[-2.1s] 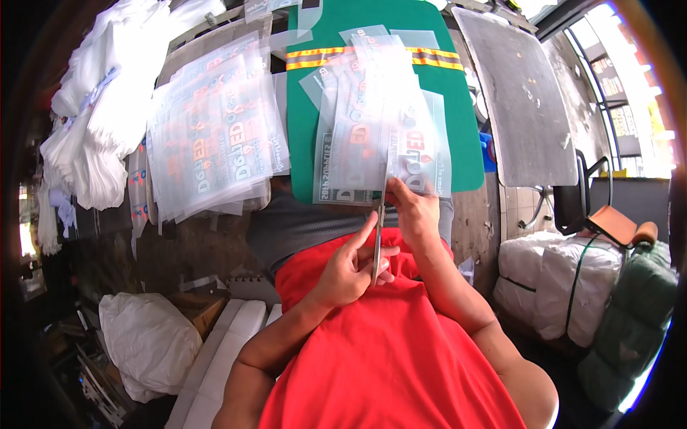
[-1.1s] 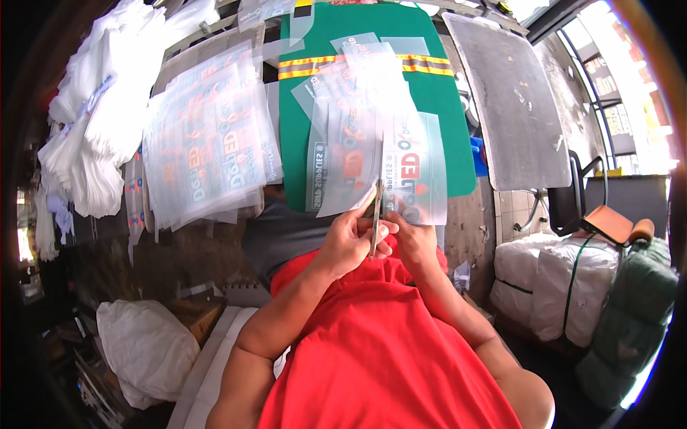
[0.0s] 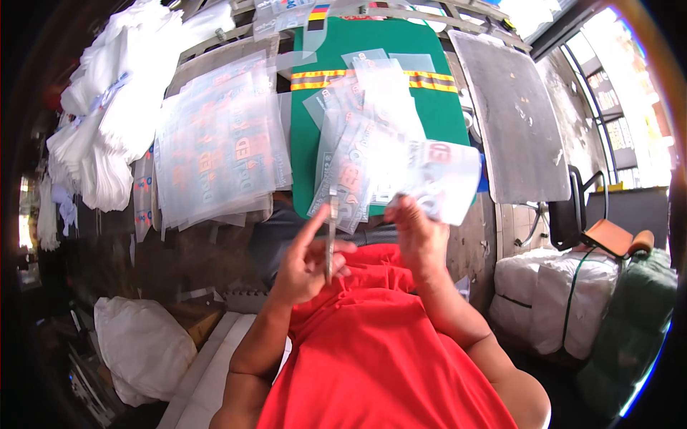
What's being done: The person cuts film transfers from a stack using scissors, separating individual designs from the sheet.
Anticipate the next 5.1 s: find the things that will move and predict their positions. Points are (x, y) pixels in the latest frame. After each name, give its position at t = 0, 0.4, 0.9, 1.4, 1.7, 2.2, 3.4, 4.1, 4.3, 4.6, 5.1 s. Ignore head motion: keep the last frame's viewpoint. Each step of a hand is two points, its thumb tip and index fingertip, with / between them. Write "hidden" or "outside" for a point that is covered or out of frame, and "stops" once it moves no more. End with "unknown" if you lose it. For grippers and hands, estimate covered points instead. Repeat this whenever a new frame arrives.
metal scissors: (333, 214) (285, 192) (310, 192) (263, 211) (259, 215) (245, 233) (249, 235) (245, 237) (268, 229) (304, 220) (321, 267)
translucent printed transfer film: (432, 180) (371, 173) (373, 155) (371, 92) (384, 116) (382, 128) (382, 128) hidden hidden hidden hidden
printed transfer film strip: (354, 180) (354, 180) (346, 181) (368, 163) (362, 152) hidden hidden hidden hidden hidden hidden
translucent printed transfer film: (220, 153) (220, 153) (220, 153) (220, 153) (220, 153) (220, 153) (220, 154) (270, 146) (352, 161) (389, 169) (380, 152)
left hand: (341, 254)/(323, 205) (308, 226)/(281, 192) (323, 225)/(300, 188) (288, 236)/(257, 210) (284, 240)/(252, 215) (272, 256)/(240, 235) (278, 257)/(245, 236) (276, 260)/(241, 240) (294, 256)/(263, 229) (322, 253)/(297, 218) (319, 313)/(309, 264)
right hand: (403, 199)/(409, 184) (355, 219)/(351, 219) (363, 228)/(358, 193) (434, 130)/(411, 89) (401, 185)/(381, 156) (276, 181)/(261, 161) (260, 158)/(279, 138) (342, 127)/(345, 128) (437, 147)/(436, 149) (494, 180)/(466, 172) (391, 189)/(382, 190)

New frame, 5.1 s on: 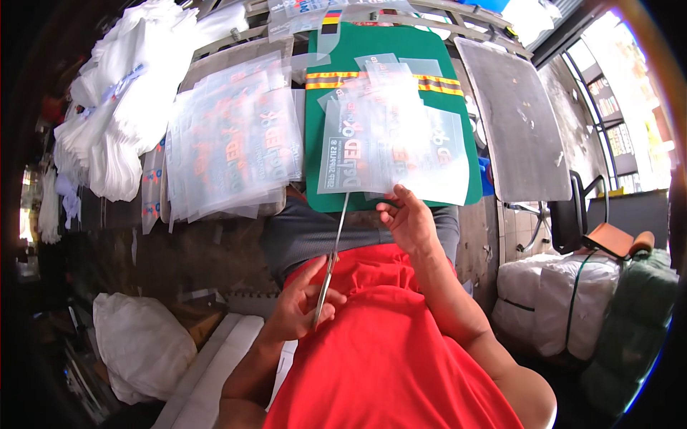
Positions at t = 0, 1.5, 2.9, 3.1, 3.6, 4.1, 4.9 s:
metal scissors: (334, 257) (369, 232) (396, 163) (410, 170) (334, 168) (366, 253) (388, 225)
translucent printed transfer film: (393, 148) (388, 156) (425, 177) (454, 178) (400, 163) (398, 149) (397, 149)
left hand: (331, 304)/(322, 254) (375, 268)/(361, 226) (408, 186)/(393, 157) (414, 206)/(403, 163) (344, 201)/(330, 162) (355, 296)/(357, 253) (390, 264)/(379, 220)
right hand: (402, 184)/(393, 186) (381, 192)/(386, 179) (408, 230)/(413, 218) (425, 220)/(433, 205) (405, 198)/(409, 187) (413, 183)/(414, 171) (408, 187)/(415, 169)

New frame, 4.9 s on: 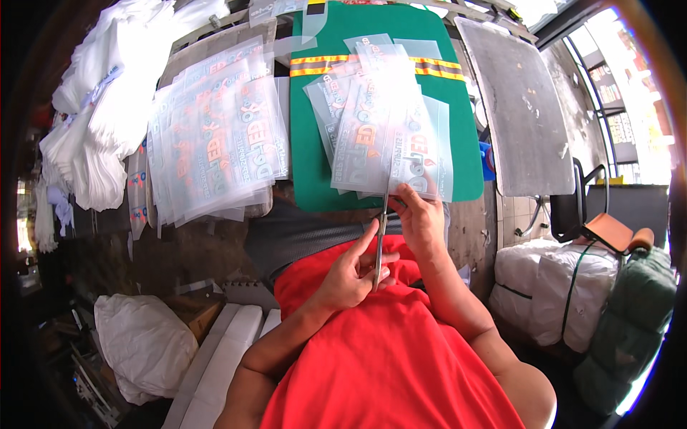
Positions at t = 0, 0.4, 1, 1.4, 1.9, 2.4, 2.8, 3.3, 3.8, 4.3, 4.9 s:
metal scissors: (382, 225) (382, 223) (384, 212) (392, 185) (422, 174) (281, 204) (323, 199) (323, 189) (305, 210) (277, 217) (236, 241)
translucent printed transfer film: (391, 142) (389, 151) (393, 166) (402, 175) (449, 181) (379, 173) (384, 172) (390, 124) (386, 122) (369, 129) (369, 129)
printed transfer film strip: hidden hidden hidden hidden (342, 175) (342, 175) (342, 175) (363, 137) (352, 136) hidden hidden
left hand: (385, 267)/(372, 219) (386, 262)/(373, 216) (388, 246)/(378, 203) (400, 212)/(386, 174) (417, 212)/(413, 164) (307, 233)/(277, 202) (348, 227)/(318, 197) (349, 220)/(320, 189) (330, 240)/(302, 211) (306, 243)/(272, 221) (269, 256)/(235, 243)
right hand: (403, 184)/(411, 163) (396, 190)/(402, 176) (397, 210)/(401, 199) (400, 223)/(404, 208) (428, 215)/(433, 199) (360, 218)/(358, 213) (368, 253)/(381, 241) (393, 180)/(378, 162) (389, 180)/(373, 162) (285, 177)/(271, 147) (241, 187)/(231, 164)

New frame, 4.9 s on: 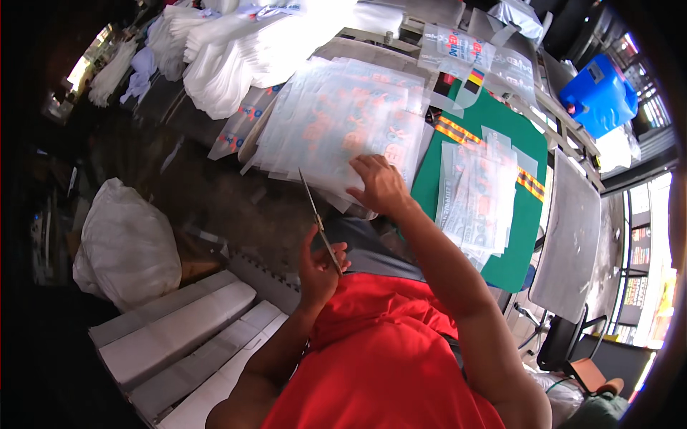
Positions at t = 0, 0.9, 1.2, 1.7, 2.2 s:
metal scissors: (320, 224) (343, 218) (393, 198) (398, 200) (394, 195)
translucent printed transfer film: (352, 137) (470, 179) (486, 199) (487, 209) (491, 208)
left hand: (342, 253)/(316, 225) (362, 248)/(339, 218) (399, 234)/(385, 199) (403, 233)/(393, 200) (402, 226)/(392, 194)
right hand: (353, 184)/(356, 161) (508, 224)/(504, 215) (497, 250)/(498, 242) stops

